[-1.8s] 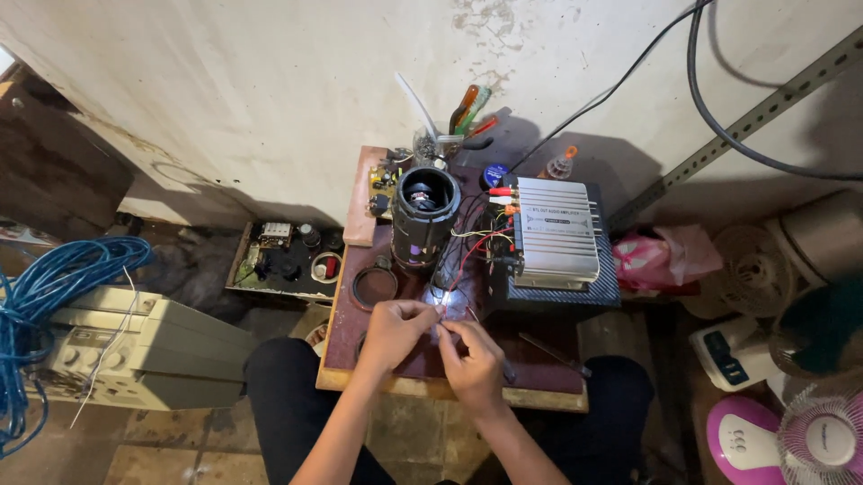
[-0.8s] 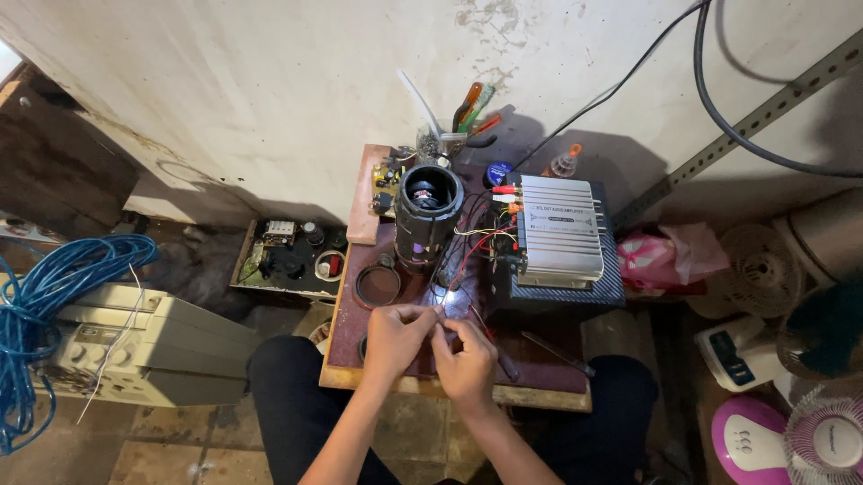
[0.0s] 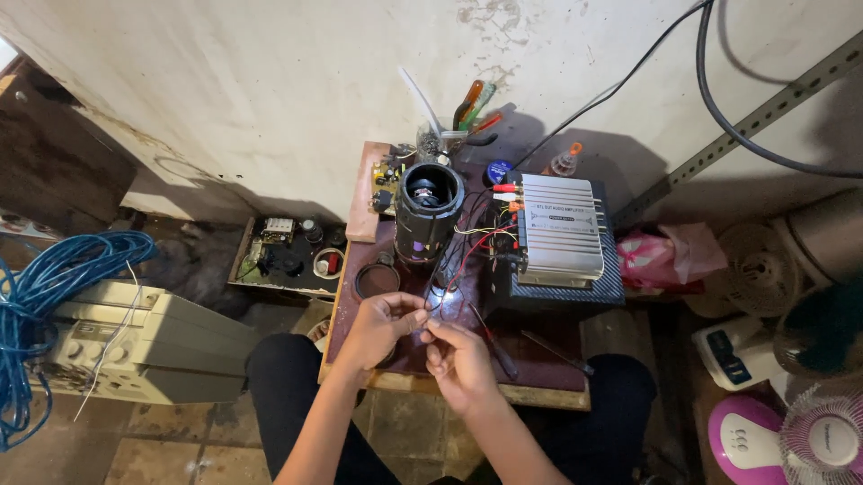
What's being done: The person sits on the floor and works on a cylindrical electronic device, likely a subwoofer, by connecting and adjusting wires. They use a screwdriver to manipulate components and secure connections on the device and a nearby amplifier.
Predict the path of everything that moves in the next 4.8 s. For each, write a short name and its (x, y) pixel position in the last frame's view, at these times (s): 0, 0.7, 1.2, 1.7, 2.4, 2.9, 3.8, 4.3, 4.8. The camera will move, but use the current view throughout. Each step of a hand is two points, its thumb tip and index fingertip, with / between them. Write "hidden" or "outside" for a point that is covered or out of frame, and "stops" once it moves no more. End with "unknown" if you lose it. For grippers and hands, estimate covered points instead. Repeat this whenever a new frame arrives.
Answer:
left hand: (426, 314)/(428, 309) (428, 310)/(427, 307) (434, 310)/(433, 305) (439, 310)/(437, 305) (438, 308)/(443, 306) (436, 309)/(444, 297) (436, 311)/(431, 307) stops
right hand: (432, 324)/(429, 324) (429, 329)/(437, 324) (434, 326)/(437, 320) (439, 324)/(442, 318) (442, 317)/(443, 322) (444, 320)/(443, 323) (445, 313)/(444, 315) stops

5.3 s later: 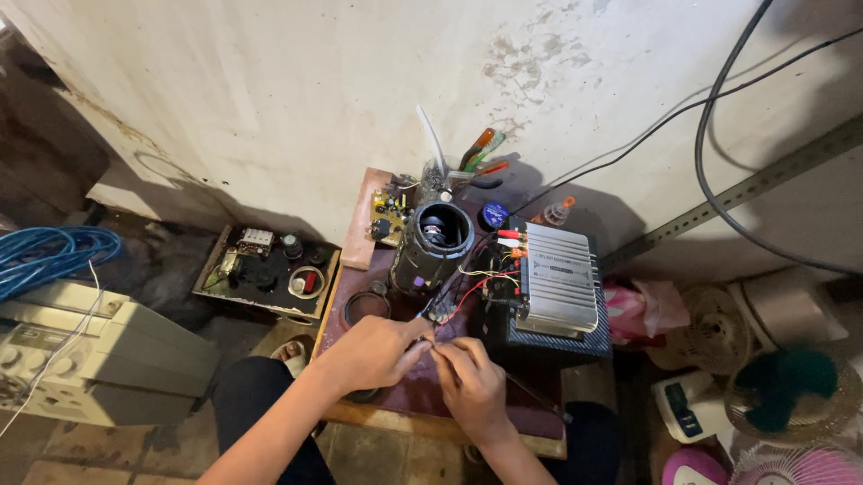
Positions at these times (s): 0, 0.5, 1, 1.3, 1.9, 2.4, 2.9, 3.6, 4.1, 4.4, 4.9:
left hand: (426, 349)/(423, 340) (414, 352)/(416, 347) (411, 349)/(413, 341) (413, 348)/(413, 344) (418, 352)/(415, 348) (414, 348)/(414, 345) (415, 350)/(416, 347) (439, 329)/(442, 321) (510, 267)/(508, 273) (501, 269)/(510, 269) (502, 268)/(512, 266)
right hand: (435, 353)/(440, 346) (424, 354)/(429, 358) (422, 351)/(429, 347) (422, 351)/(427, 349) (428, 353)/(428, 357) (425, 351)/(429, 349) (424, 350)/(423, 358) (393, 411)/(393, 405) (443, 428)/(434, 420) (485, 428)/(472, 411) (549, 310)/(559, 277)

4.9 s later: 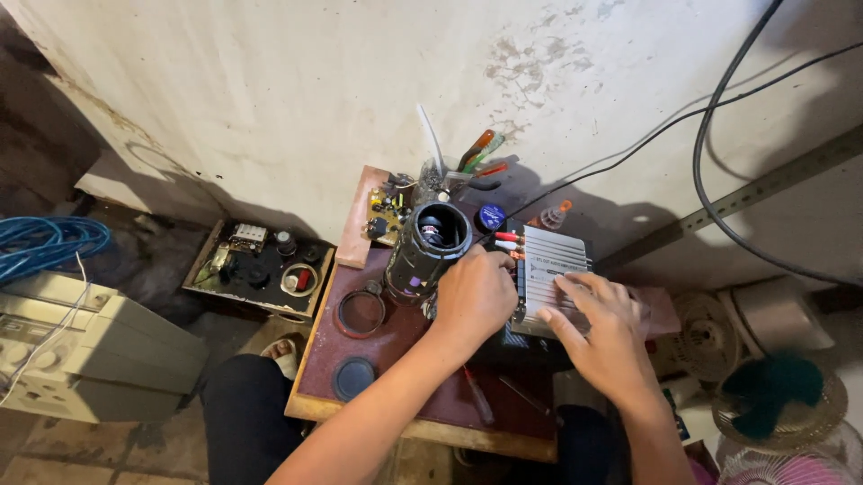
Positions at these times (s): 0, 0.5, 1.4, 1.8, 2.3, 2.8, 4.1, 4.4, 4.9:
thin red wire: hidden hidden hidden (500, 284) (505, 294) (481, 365) (504, 345) (496, 334) (472, 349)
left hand: (500, 273)/(510, 270) (499, 281)/(507, 245) (496, 275)/(510, 274) (502, 300)/(505, 263) (512, 319)/(508, 277) (508, 302)/(513, 280) (492, 299)/(503, 292) (440, 304)/(450, 303) (448, 318)/(456, 311)
right hand: (546, 316)/(557, 282) (540, 295)/(541, 274) (539, 260)/(532, 258) (523, 298)/(516, 280) (546, 321)/(544, 317) (534, 313)/(537, 312) (540, 308)/(540, 309) (536, 314)/(534, 316) (467, 381)/(465, 375)

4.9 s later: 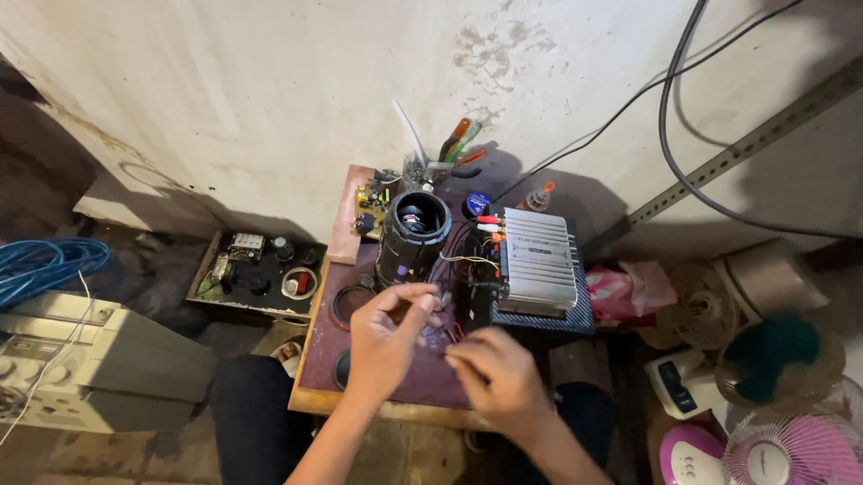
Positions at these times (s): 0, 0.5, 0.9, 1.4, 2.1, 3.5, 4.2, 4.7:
thin red wire: (456, 327) (450, 328) (495, 272) (490, 265) (434, 275) (448, 327) (470, 334) (475, 347)
left hand: (429, 299)/(437, 292) (445, 304)/(456, 303) (482, 287)/(483, 271) (485, 272)/(491, 215) (529, 296)/(487, 253) (432, 323)/(438, 328) (445, 325)/(449, 340) (451, 337)/(453, 350)
right hand: (453, 358)/(450, 353) (406, 412)/(401, 392) (516, 352)/(512, 342) (503, 271)/(509, 269) (483, 244)/(482, 241) (449, 338)/(458, 327) (488, 344)/(494, 338) (497, 345)/(500, 348)

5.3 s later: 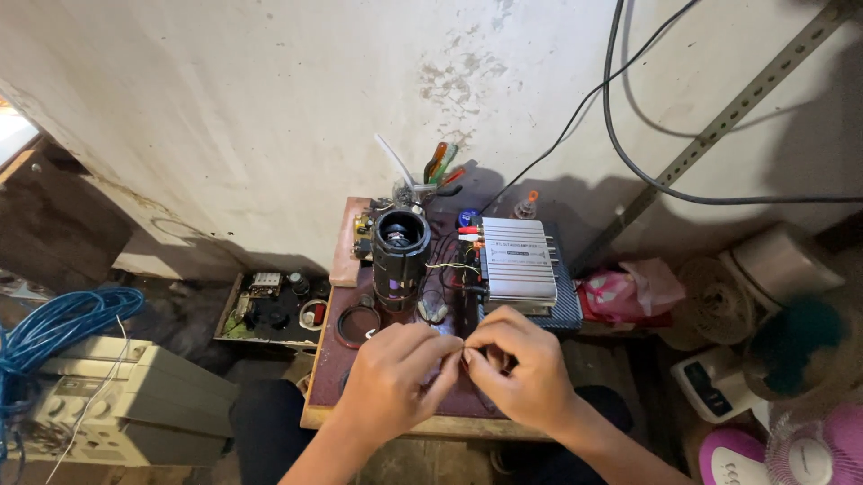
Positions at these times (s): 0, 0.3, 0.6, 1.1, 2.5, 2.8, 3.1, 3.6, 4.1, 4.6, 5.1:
thin red wire: (462, 350) (467, 355) (461, 341) (467, 337) (476, 354) (473, 355) (476, 356) (471, 355) (461, 340) (463, 344) (408, 258)
left hand: (458, 353)/(459, 347) (460, 351)/(461, 349) (448, 339)/(454, 343) (461, 342)/(462, 340) (470, 355)/(473, 357) (466, 357)/(468, 357) (468, 361)/(469, 351) (459, 360)/(457, 349) (453, 347)/(444, 343) (463, 344)/(452, 335) (504, 322)/(461, 291)
right hand: (469, 349)/(466, 353) (467, 357)/(472, 365) (472, 340)/(474, 331) (471, 340)/(473, 337) (483, 360)/(485, 348) (482, 360)/(481, 347) (485, 350)/(485, 361) (487, 349)/(498, 366) (493, 318)/(481, 319) (468, 350)/(471, 351) (468, 237)/(468, 240)

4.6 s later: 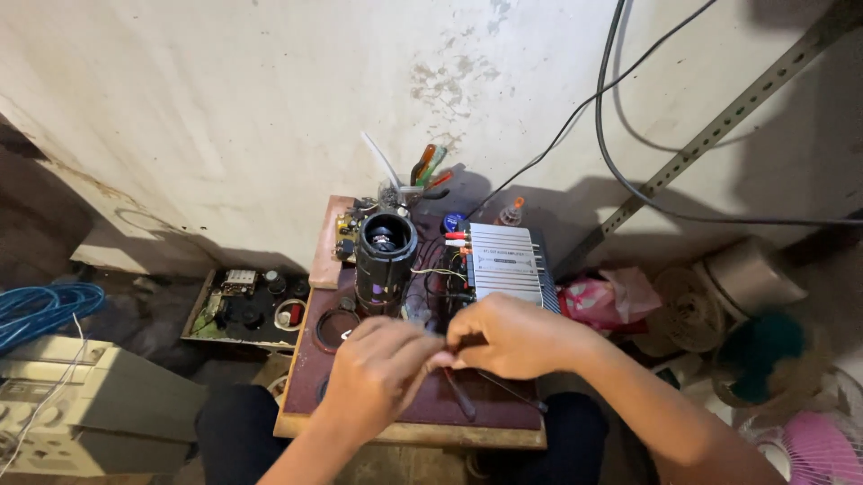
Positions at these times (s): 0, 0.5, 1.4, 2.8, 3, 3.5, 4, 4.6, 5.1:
thin red wire: (450, 356) (394, 263) (414, 286) (405, 275) (406, 276) (411, 288) (409, 293) (415, 294) (417, 296)
left hand: (451, 356)/(439, 347) (490, 332)/(448, 299) (499, 308)/(459, 265) (487, 302)/(447, 262) (485, 302)/(446, 264) (490, 302)/(460, 266) stops
right hand: (454, 361)/(457, 362) (456, 244)/(456, 247) (451, 246)/(451, 249) (453, 230)/(452, 232) (454, 232)/(450, 231) (453, 249)/(451, 251) (451, 251)/(452, 254) (454, 253)/(451, 256) (457, 258)/(453, 260)

